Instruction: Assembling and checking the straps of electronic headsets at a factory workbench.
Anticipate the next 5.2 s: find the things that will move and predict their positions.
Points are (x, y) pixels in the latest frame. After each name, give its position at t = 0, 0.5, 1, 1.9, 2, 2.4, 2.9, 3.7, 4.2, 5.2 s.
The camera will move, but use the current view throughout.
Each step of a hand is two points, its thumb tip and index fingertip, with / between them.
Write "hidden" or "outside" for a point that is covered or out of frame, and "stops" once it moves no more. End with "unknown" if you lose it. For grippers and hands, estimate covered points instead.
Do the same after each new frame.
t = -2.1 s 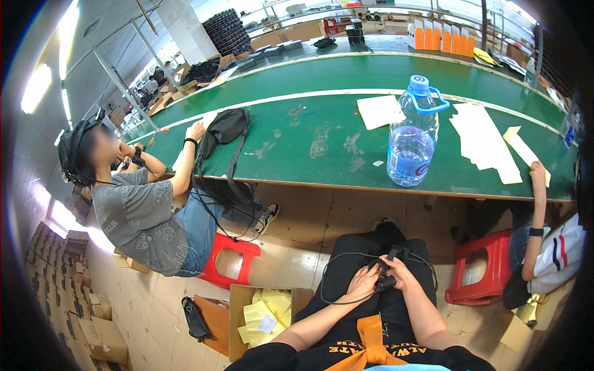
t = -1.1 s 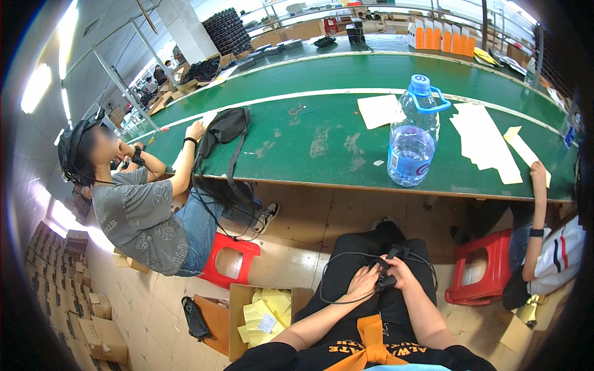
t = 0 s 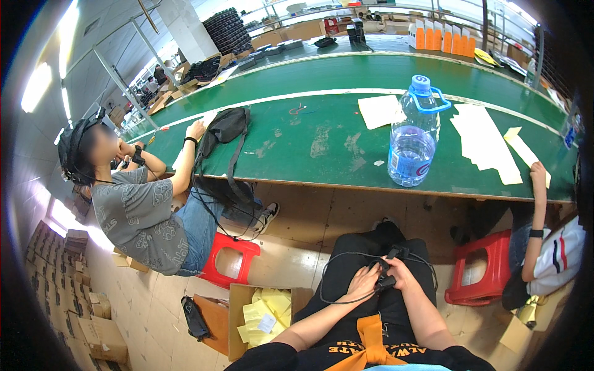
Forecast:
black wrist camera with strap: (385, 281) (373, 278) (362, 273) (361, 268) (361, 268) (361, 268) (361, 268) (361, 267) (365, 269) (370, 277)
black wrist camera with strap: (398, 252) (388, 253) stops
left hand: (377, 282)/(380, 271) (367, 270)/(371, 265) (358, 266)/(362, 260) (362, 267)/(364, 260) (361, 267)/(364, 261) (362, 268)/(363, 263) (361, 268)/(361, 265) (362, 268)/(363, 264) (363, 269)/(366, 263) (367, 277)/(375, 269)
right hand: (386, 260)/(383, 258) (372, 265)/(368, 263) (369, 260)/(367, 259) (366, 263)/(365, 262) (367, 262)/(366, 262) (366, 262)/(367, 261) (366, 264)/(366, 262) (364, 258)/(363, 256) (369, 257)/(367, 256) (370, 255)/(367, 254)

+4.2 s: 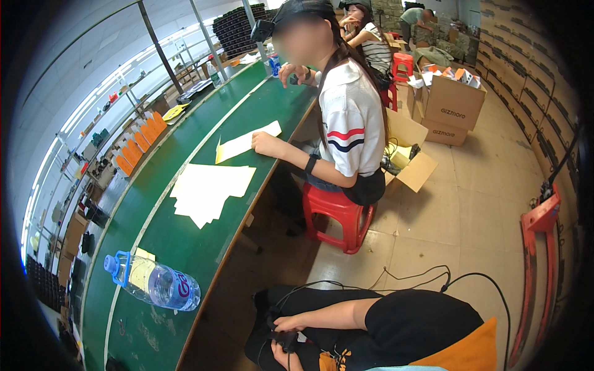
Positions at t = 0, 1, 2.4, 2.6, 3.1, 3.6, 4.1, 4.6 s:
black wrist camera with strap: (286, 339) (294, 339) (294, 338) (294, 338) (294, 338) (294, 338) (290, 342) (274, 344)

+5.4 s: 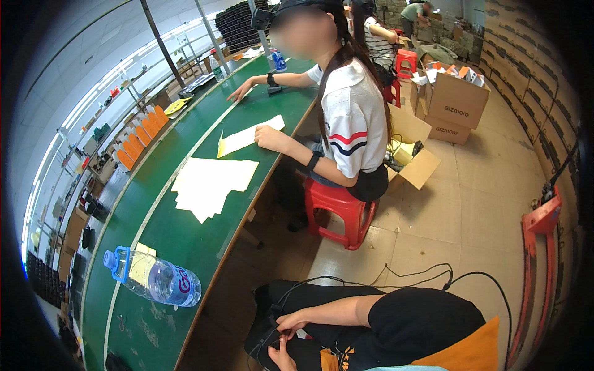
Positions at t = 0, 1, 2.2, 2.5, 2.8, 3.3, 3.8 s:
black wrist camera with strap: (272, 339) (273, 337) (285, 324) stops
left hand: (288, 337)/(280, 333) (287, 336)/(281, 335) (294, 327)/(284, 326) stops
right hand: (275, 335)/(277, 336) (280, 338)/(279, 337) (290, 328)/(284, 326) stops

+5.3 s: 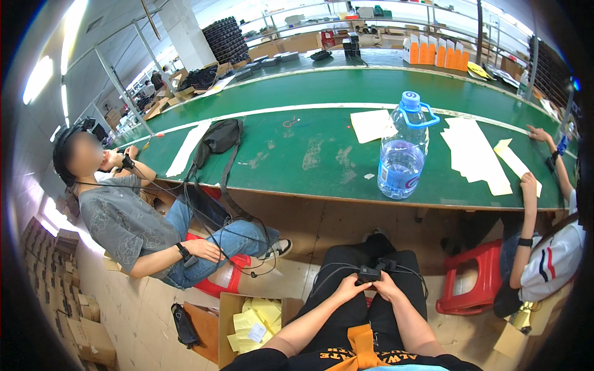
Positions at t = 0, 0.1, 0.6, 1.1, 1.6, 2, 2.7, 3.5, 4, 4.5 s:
black wrist camera with strap: (369, 274) (368, 273) (368, 273) (367, 272) (368, 272) (369, 273) (345, 245) (327, 313) (322, 326) (325, 331)
black wrist camera with strap: (387, 264) (387, 264) (387, 264) (387, 265) (386, 265) (387, 264) (422, 271) (460, 315) (465, 323) (447, 337)
left hand: (370, 284)/(365, 278) (369, 283)/(365, 278) (369, 283)/(365, 278) (369, 282)/(365, 277) (368, 282)/(364, 277) (369, 283)/(365, 277) (354, 280)/(357, 270) (393, 307)/(381, 308) (382, 317)/(382, 317) (380, 321)/(388, 315)
right hand: (368, 282)/(366, 274) (368, 281)/(367, 274) (369, 280)/(367, 273) (369, 280)/(367, 274) (369, 281)/(367, 273) (368, 282)/(368, 275) (422, 287)/(412, 284) (391, 304)/(396, 295) (389, 308)/(396, 296) (395, 300)/(396, 293)

